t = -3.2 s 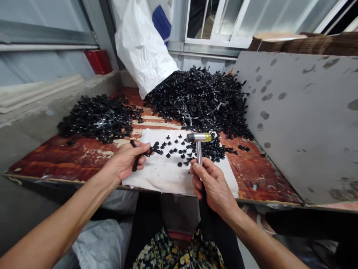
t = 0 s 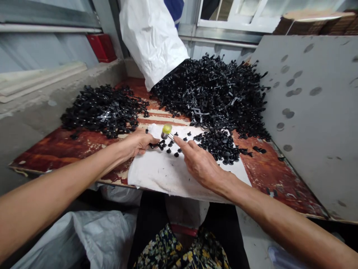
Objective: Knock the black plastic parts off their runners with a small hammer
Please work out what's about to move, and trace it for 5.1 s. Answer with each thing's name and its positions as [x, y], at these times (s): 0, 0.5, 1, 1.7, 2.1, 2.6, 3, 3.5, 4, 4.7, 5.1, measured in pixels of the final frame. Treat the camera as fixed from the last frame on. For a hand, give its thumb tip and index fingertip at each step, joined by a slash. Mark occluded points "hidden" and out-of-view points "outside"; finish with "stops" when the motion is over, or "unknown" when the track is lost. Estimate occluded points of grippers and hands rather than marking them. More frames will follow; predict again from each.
small hammer with yellow and black head: [180, 143] [186, 135] [177, 140] [208, 170] [207, 173] [207, 173] [207, 174] [206, 171] [191, 153] [187, 153] [187, 154]
black plastic cross-shaped runner: [151, 144] [151, 145] [151, 146] [160, 163] stops
left hand: [161, 142]/[154, 138] [161, 143]/[155, 139] [161, 142]/[155, 139] [170, 154]/[164, 160] [169, 152]/[161, 161] [172, 151]/[161, 161] [174, 152]/[162, 160] [168, 153]/[157, 156] [168, 150]/[159, 157] [167, 152]/[159, 157] [168, 154]/[158, 158]
right hand: [188, 156]/[173, 137] [190, 148]/[175, 128] [189, 151]/[171, 134] [210, 175]/[199, 157] [210, 176]/[198, 159] [209, 176]/[198, 160] [209, 177]/[198, 161] [208, 174]/[195, 156] [196, 162]/[182, 142] [197, 163]/[181, 143] [197, 163]/[180, 145]

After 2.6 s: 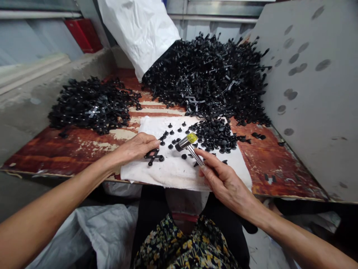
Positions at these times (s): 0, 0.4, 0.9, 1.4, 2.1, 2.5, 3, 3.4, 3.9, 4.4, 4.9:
small hammer with yellow and black head: [201, 164] [201, 164] [200, 161] [184, 144] [180, 144] [180, 145] [180, 143] [186, 135] [173, 152] [170, 145] [199, 151]
left hand: [164, 143]/[153, 154] [166, 144]/[154, 153] [160, 145]/[149, 150] [161, 143]/[151, 150] [160, 144]/[151, 150] [160, 146]/[150, 151] [160, 145]/[150, 151] [161, 144]/[151, 151] [151, 143]/[152, 142] [150, 150]/[144, 152] [164, 142]/[157, 156]
right hand: [203, 166]/[192, 151] [203, 167]/[192, 151] [202, 164]/[188, 146] [189, 153]/[174, 132] [191, 153]/[173, 134] [191, 154]/[173, 136] [191, 153]/[172, 135] [190, 150]/[173, 128] [162, 152]/[168, 153] [165, 148]/[166, 149] [193, 152]/[196, 157]

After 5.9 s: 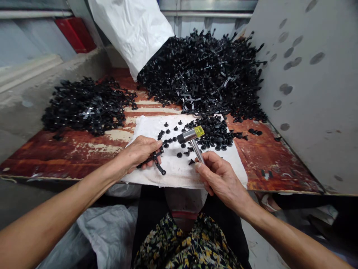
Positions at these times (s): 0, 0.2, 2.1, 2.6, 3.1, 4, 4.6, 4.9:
small hammer with yellow and black head: [201, 161] [201, 161] [190, 139] [184, 144] [178, 150] [215, 161] stops
black plastic cross-shaped runner: [154, 156] [154, 156] [153, 158] [153, 157] [156, 152] [167, 161] stops
left hand: [163, 142]/[160, 154] [163, 141]/[161, 153] [160, 147]/[159, 156] [159, 145]/[158, 156] [144, 147]/[141, 145] [176, 155]/[170, 162] stops
right hand: [196, 162]/[197, 166] [195, 163]/[196, 167] [196, 151]/[178, 129] [191, 152]/[176, 136] [171, 154]/[175, 157] [209, 161]/[209, 166] stops

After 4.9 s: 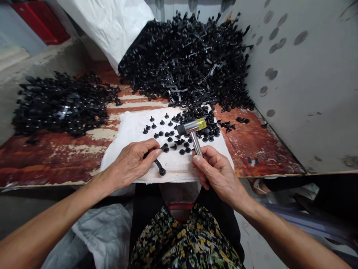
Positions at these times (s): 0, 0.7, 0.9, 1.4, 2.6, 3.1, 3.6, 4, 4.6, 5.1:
small hammer with yellow and black head: [200, 155] [197, 156] [196, 153] [187, 149] [184, 151] [244, 144] [253, 148] [255, 144] [257, 148] [249, 150]
black plastic cross-shaped runner: [154, 156] [154, 156] [155, 158] [157, 159] [159, 159] [132, 159] hidden hidden hidden hidden
black plastic cross-shaped runner: hidden hidden hidden hidden hidden hidden hidden hidden [183, 91] [149, 145]
left hand: [160, 151]/[157, 157] [160, 150]/[156, 159] [160, 151]/[156, 158] [159, 152]/[157, 158] [160, 154]/[158, 158] [139, 151]/[136, 160] unknown
right hand: [192, 155]/[195, 159] [197, 156]/[188, 140] [198, 159]/[183, 138] [201, 163]/[179, 139] [197, 165]/[176, 141] [234, 140]/[231, 131] [249, 139]/[242, 135] [255, 137]/[243, 135] [256, 139]/[246, 135] [245, 145]/[244, 138]

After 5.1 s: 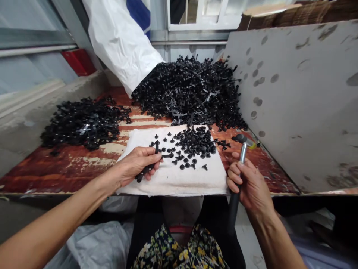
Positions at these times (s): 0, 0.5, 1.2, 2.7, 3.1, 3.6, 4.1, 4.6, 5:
small hammer with yellow and black head: [240, 167] [239, 168] [239, 167] [237, 166] [239, 166] [187, 169] [182, 164] [186, 165] [195, 175]
black plastic cross-shaped runner: [154, 159] [170, 161] [162, 162] [145, 166] [146, 167] [145, 167] [145, 166] [144, 164] [150, 159]
left hand: [168, 155]/[159, 161] [181, 164]/[176, 167] [170, 165]/[170, 166] [153, 161]/[152, 165] [154, 161]/[153, 166] [154, 160]/[152, 166] [155, 160]/[151, 165] [152, 157]/[152, 163] [159, 156]/[149, 165]
right hand: [235, 162]/[236, 156] [233, 163]/[235, 156] [233, 163]/[233, 156] [231, 163]/[232, 155] [233, 162]/[232, 156] [193, 181]/[178, 154] [188, 176]/[169, 152] [189, 173]/[174, 149] [194, 178]/[189, 160]

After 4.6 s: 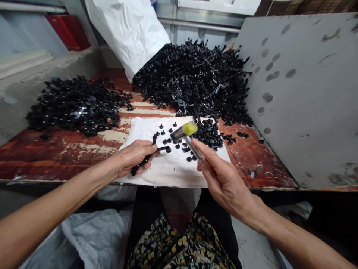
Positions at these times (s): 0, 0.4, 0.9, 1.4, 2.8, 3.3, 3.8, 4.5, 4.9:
small hammer with yellow and black head: [200, 158] [206, 168] [205, 168] [206, 168] [182, 145] [181, 143] [182, 149] [178, 147] [177, 149]
black plastic cross-shaped runner: [150, 154] [158, 150] [160, 149] [160, 149] [153, 148] [153, 147] [159, 161] [155, 149] [146, 144]
left hand: [159, 148]/[159, 153] [167, 147]/[156, 155] [170, 147]/[158, 155] [168, 147]/[157, 154] [166, 148]/[151, 151] [166, 148]/[150, 151] [164, 158]/[158, 150] [162, 144]/[155, 157] [152, 137]/[145, 144]
right hand: [201, 166]/[188, 140] [205, 171]/[200, 152] [204, 170]/[198, 151] [205, 170]/[198, 152] [192, 155]/[174, 135] [191, 152]/[175, 132] [172, 150]/[176, 152] [168, 146]/[174, 153] [169, 146]/[171, 155]

